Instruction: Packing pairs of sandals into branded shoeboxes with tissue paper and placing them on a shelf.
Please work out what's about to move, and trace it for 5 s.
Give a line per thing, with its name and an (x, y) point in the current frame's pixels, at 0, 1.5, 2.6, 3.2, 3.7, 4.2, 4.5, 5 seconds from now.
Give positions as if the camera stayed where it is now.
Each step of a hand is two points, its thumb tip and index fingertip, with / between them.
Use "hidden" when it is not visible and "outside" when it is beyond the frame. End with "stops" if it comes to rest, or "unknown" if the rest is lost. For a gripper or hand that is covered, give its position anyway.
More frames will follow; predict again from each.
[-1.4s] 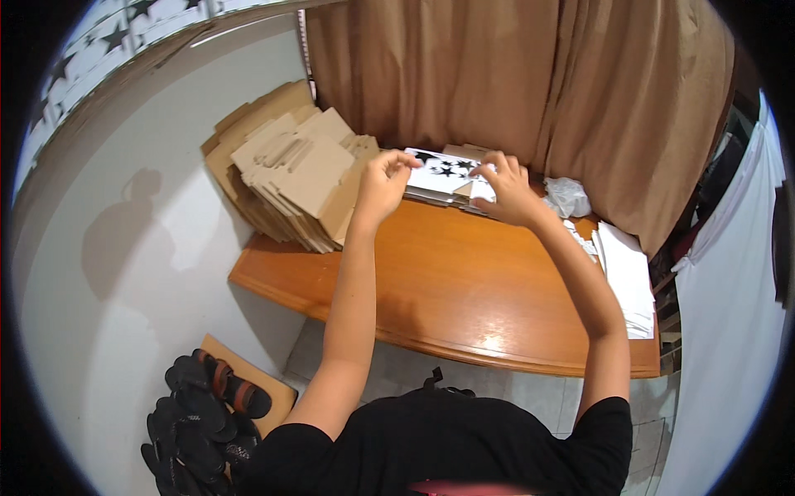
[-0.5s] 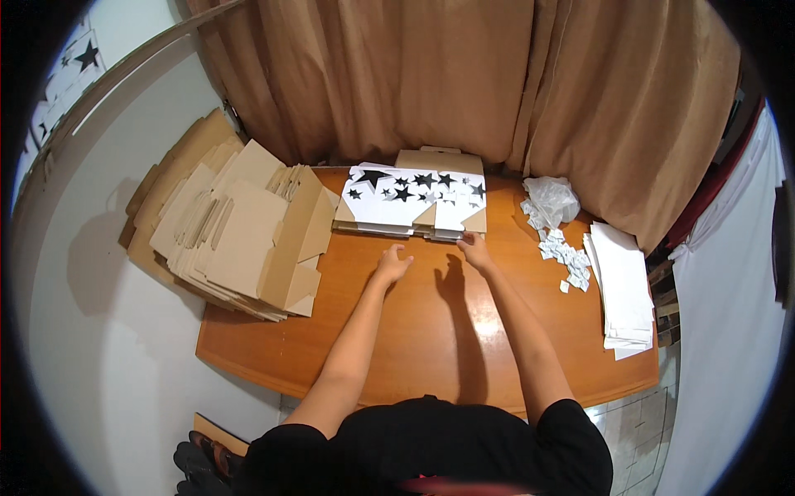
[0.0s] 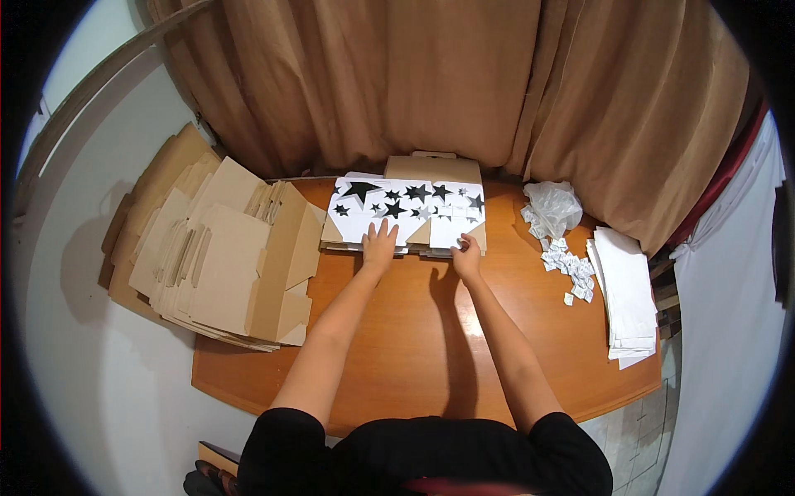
star-patterned cardboard shoebox: (407, 211) (460, 287) (440, 374) (435, 357) (436, 357) (438, 364) stops
left hand: (389, 244)/(395, 227) (425, 231)/(424, 218) (360, 365)/(351, 348) (378, 339)/(370, 324) (398, 365)/(381, 337) (389, 362)/(376, 341) (391, 364)/(381, 331) (406, 373)/(388, 333)
right hand: (450, 247)/(462, 234) (465, 313)/(505, 298) (472, 308)/(480, 299) (480, 341)/(502, 316) (499, 326)/(516, 299) (498, 348)/(505, 325) (492, 362)/(499, 327) (527, 343)/(550, 336)

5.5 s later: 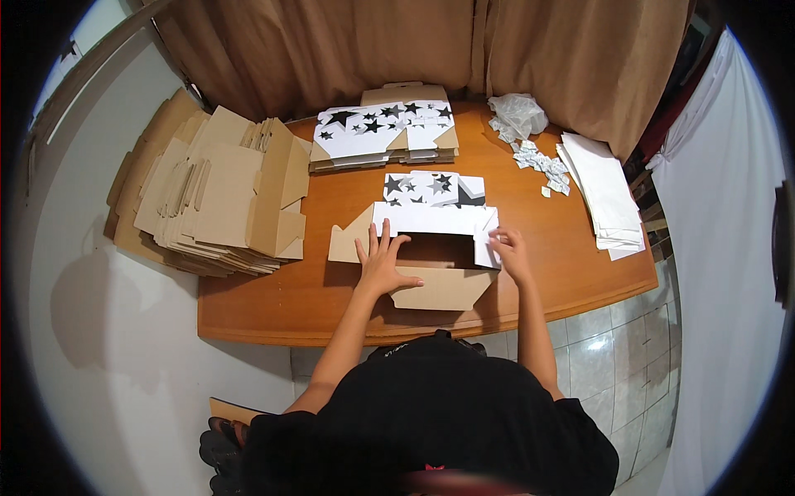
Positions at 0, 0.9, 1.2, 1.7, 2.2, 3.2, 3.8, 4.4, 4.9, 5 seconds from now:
star-patterned cardboard shoebox: (432, 242) (426, 241) (423, 240) (432, 241) (432, 238) (431, 231) (432, 233) (396, 194) (433, 206) (442, 205)
left hand: (420, 288)/(405, 231) (374, 246)/(341, 234) (351, 244)/(341, 229) (417, 271)/(412, 252) (414, 306)/(414, 261) (401, 238)/(375, 214) (382, 257)/(375, 261) (405, 227)/(347, 207) (460, 275)/(460, 246) (435, 254)/(423, 225)
right hand: (490, 240)/(493, 229) (458, 237)/(489, 198) (456, 239)/(480, 200) (455, 233)/(476, 199) (454, 228)/(477, 200) (462, 237)/(467, 203) (474, 213)/(495, 201) (467, 217)/(476, 207) (487, 224)/(491, 227) (500, 224)/(497, 223)

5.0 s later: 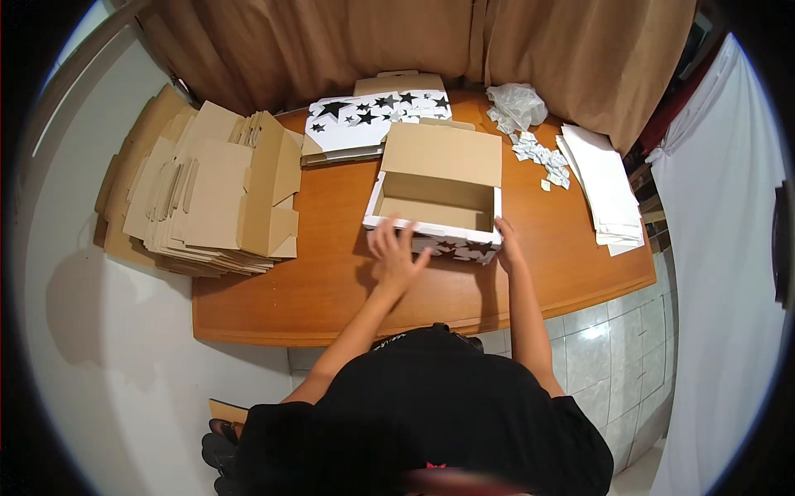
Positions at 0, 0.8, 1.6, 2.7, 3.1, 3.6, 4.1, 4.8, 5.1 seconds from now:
star-patterned cardboard shoebox: (436, 202) (457, 195) stops
white tissue paper sheet: (602, 182) (602, 182) (605, 180) (603, 201) (538, 168) (457, 195) (453, 188) (449, 188) (456, 183)
left hand: (429, 252)/(416, 223) (447, 254)/(427, 218) (573, 250)/(577, 229) (561, 195)/(559, 199) (489, 180)/(487, 173) (411, 204)/(403, 198) (461, 228)/(455, 220) (477, 232)/(456, 227) (471, 236)/(445, 232)
right hand: (495, 218)/(493, 216) (520, 220)/(520, 216) (593, 222)/(597, 211) (563, 231)/(566, 224) (548, 219)/(549, 210) (468, 187)/(467, 163) (459, 199)/(454, 181) (460, 193)/(457, 170) (463, 191)/(462, 167)

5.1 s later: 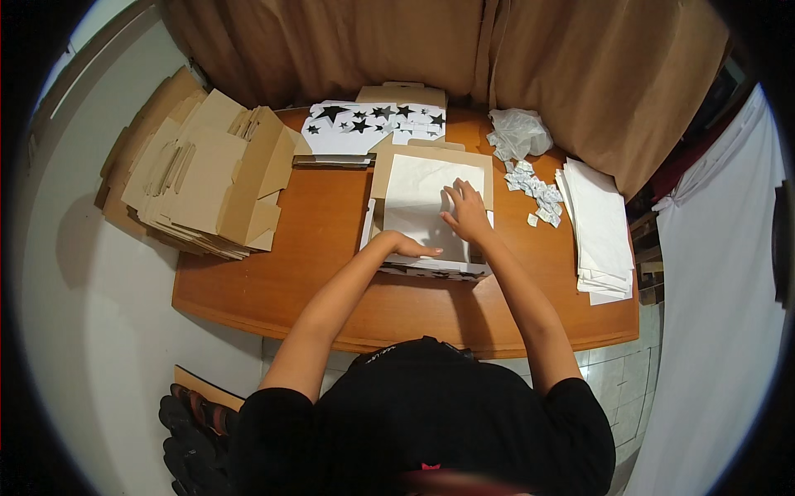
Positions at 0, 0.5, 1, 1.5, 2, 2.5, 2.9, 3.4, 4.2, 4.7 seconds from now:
star-patterned cardboard shoebox: (430, 219) (426, 225) (395, 264) (393, 276) (392, 265) stops
white tissue paper sheet: (431, 206) (396, 232) stops
black slide sandal with patterned strap: hidden hidden hidden (241, 466) (241, 466) (248, 447) (252, 439) (273, 455) (351, 325) (416, 271)
black slide sandal with patterned strap: hidden hidden hidden (260, 491) (260, 491) (267, 479) (269, 478) (286, 491) (254, 363) (282, 310)
left hand: (440, 262)/(420, 252) (404, 275)/(403, 268) (369, 310)/(370, 302) (350, 392)/(340, 381) (270, 471)/(258, 467) (274, 493)/outside (275, 494)/(281, 491) outside (216, 389)/(218, 380) (232, 267)/(244, 265)
right hand: (442, 215)/(446, 190) (438, 277)/(445, 268) (412, 321)/(412, 307) (373, 344)/(365, 338) (275, 453)/(268, 454) (242, 434)/(236, 412) (252, 422)/(239, 407) (269, 441)/(265, 432) (399, 282)/(393, 268) (474, 248)/(476, 236)

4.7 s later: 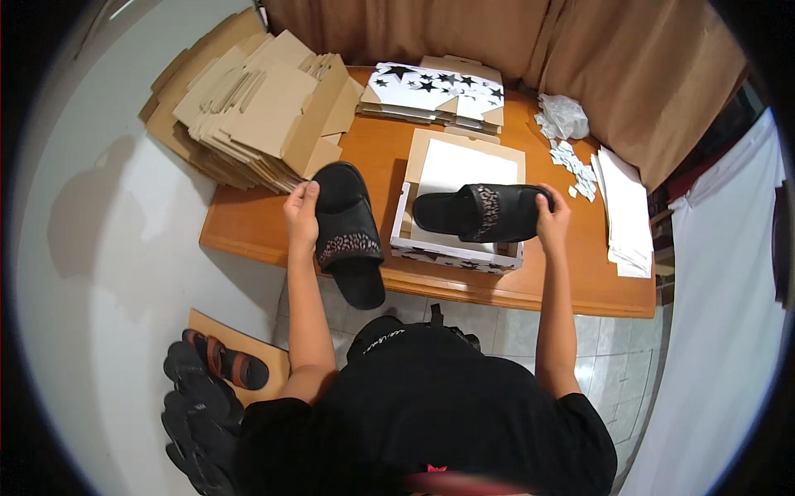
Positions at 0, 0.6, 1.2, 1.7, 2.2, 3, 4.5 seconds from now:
black slide sandal with patterned strap: (484, 212) (465, 227) (461, 233) (462, 234) (461, 234) (428, 232) hidden
black slide sandal with patterned strap: (349, 236) (364, 228) (375, 232) (379, 230) (382, 215) (454, 196) (458, 221)
left hand: (306, 181)/(316, 183) (342, 170)/(352, 178) (356, 175)/(367, 181) (355, 173)/(367, 178) (339, 162)/(356, 163) (382, 191)/(381, 186) (480, 242)/(484, 224)
right hand: (539, 196)/(540, 187) (513, 211)/(513, 205) (516, 226)/(512, 214) (497, 251)/(500, 219) (498, 236)/(497, 222) (498, 241)/(501, 177) (517, 220)/(521, 208)

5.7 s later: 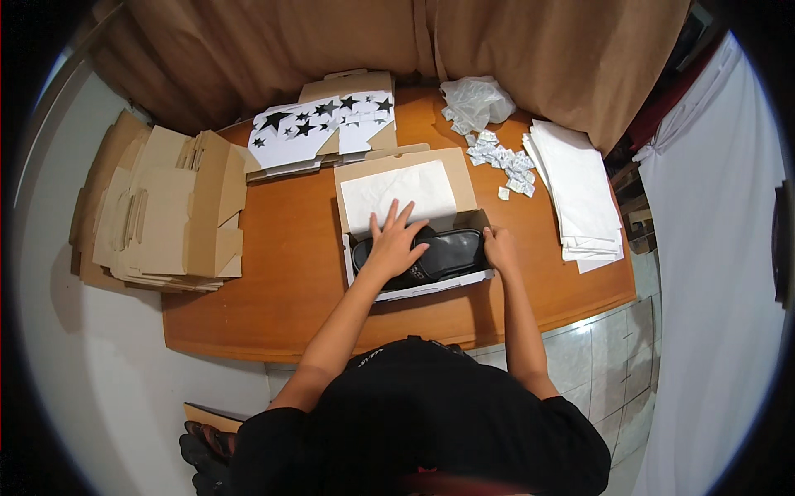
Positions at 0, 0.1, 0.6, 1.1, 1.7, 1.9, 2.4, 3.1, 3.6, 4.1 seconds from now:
white tissue paper sheet: (399, 196) (399, 196) (399, 196) (402, 194) (402, 189) (416, 201) (423, 241) (415, 233) stops
small white silica gel packet: (503, 193) (503, 193) (501, 196) (430, 262) (430, 262) hidden hidden hidden hidden hidden
left hand: (425, 249)/(425, 226) (420, 243)/(420, 219) (382, 222)/(360, 193) (373, 200)/(344, 185) (368, 206)/(341, 186) (373, 233)/(345, 199) (365, 277)/(370, 275) (426, 291)/(402, 277) (415, 293)/(415, 279) (430, 289)/(426, 271)
right hand: (487, 226)/(486, 232) (494, 218)/(490, 226) (498, 193)/(507, 196) (465, 221)/(465, 212) (443, 197)/(446, 187) (470, 223)/(470, 217) (482, 236)/(473, 236) (429, 271)/(445, 269) (427, 286)/(450, 274) (497, 218)/(495, 209)

